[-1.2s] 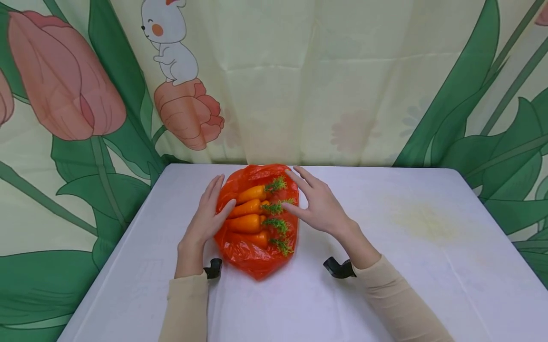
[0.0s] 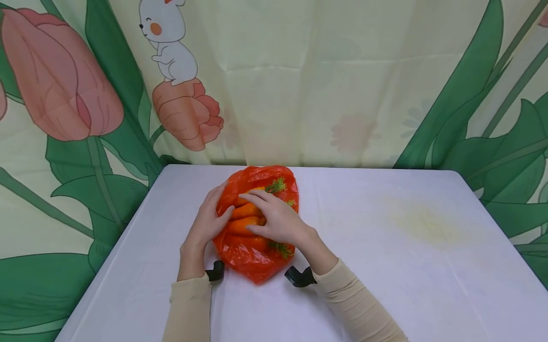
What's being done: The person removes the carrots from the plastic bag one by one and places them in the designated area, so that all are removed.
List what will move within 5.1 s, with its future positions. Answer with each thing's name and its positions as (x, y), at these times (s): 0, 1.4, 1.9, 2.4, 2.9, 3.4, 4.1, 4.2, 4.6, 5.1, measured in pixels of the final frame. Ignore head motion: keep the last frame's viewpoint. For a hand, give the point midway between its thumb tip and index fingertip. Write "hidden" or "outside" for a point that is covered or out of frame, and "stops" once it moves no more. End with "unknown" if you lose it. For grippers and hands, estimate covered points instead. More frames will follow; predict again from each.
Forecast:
orange carrot with green top: (243, 226) (242, 227) (243, 228) (243, 226) (245, 223) (253, 218) (266, 207) (269, 206) (281, 199) (293, 194)
right hand: (245, 213) (245, 230) (246, 231) (246, 229) (254, 223) (267, 217) (286, 206) (288, 205) (295, 201) (309, 196)

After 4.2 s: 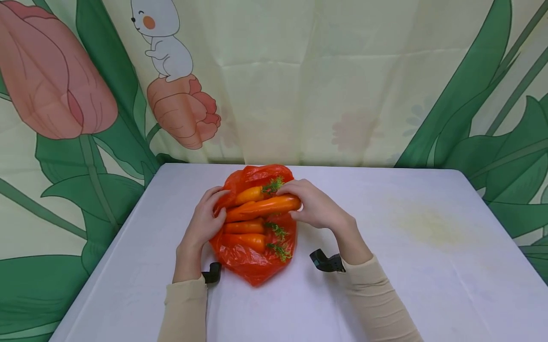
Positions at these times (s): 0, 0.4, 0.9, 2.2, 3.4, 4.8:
orange carrot with green top: (267, 207) (278, 200) (290, 195) (321, 185) stops
right hand: (287, 205) (294, 201) (308, 196) (337, 186) (340, 185) (340, 179)

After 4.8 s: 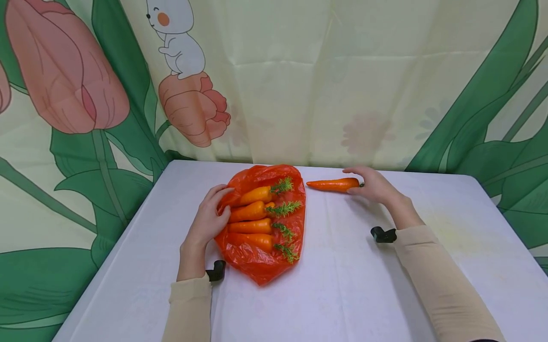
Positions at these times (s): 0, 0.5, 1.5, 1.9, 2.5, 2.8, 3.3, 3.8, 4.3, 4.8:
right hand: (350, 181) (344, 182) (305, 198) (288, 205) (276, 217) (274, 218) (267, 225) (263, 235) (262, 241) (263, 244)

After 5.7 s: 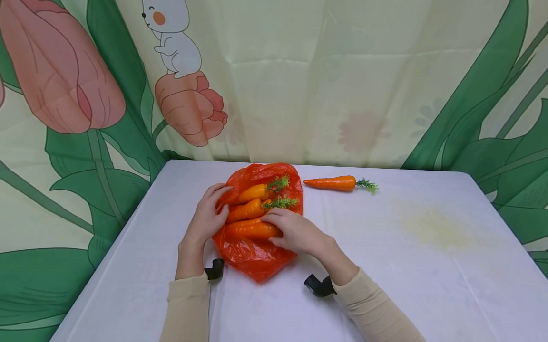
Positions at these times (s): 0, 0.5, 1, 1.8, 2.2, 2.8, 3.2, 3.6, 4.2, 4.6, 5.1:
orange carrot with green top: (253, 230) (258, 225) (267, 215) (285, 201) (296, 196) (308, 193) (320, 192) (328, 194) (333, 198) stops
right hand: (267, 233) (275, 226) (285, 216) (302, 205) (313, 198) (327, 194) (338, 193) (347, 194) (349, 198) (352, 197) (355, 197)

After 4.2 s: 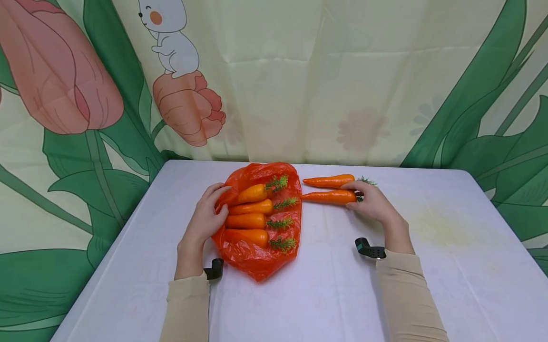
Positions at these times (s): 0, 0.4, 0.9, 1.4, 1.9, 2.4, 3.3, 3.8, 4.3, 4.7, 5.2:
right hand: (348, 197) (351, 196) (354, 196) (354, 192) (355, 191) (353, 188) (332, 185) (315, 192) (291, 202) (269, 215) (256, 229)

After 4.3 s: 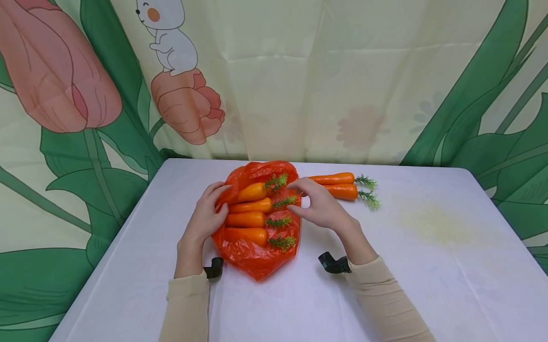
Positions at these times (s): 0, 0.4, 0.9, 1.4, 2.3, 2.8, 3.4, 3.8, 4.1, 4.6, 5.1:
orange carrot with green top: (248, 235) (248, 235) (248, 235) (248, 235) (249, 234) (249, 235) (254, 225) (258, 218) (266, 209) (281, 200) (294, 196)
right hand: (290, 200) (268, 214) (255, 228) (252, 234) (255, 239) (256, 240) (265, 228) (273, 220) (281, 213) (295, 204) (308, 199)

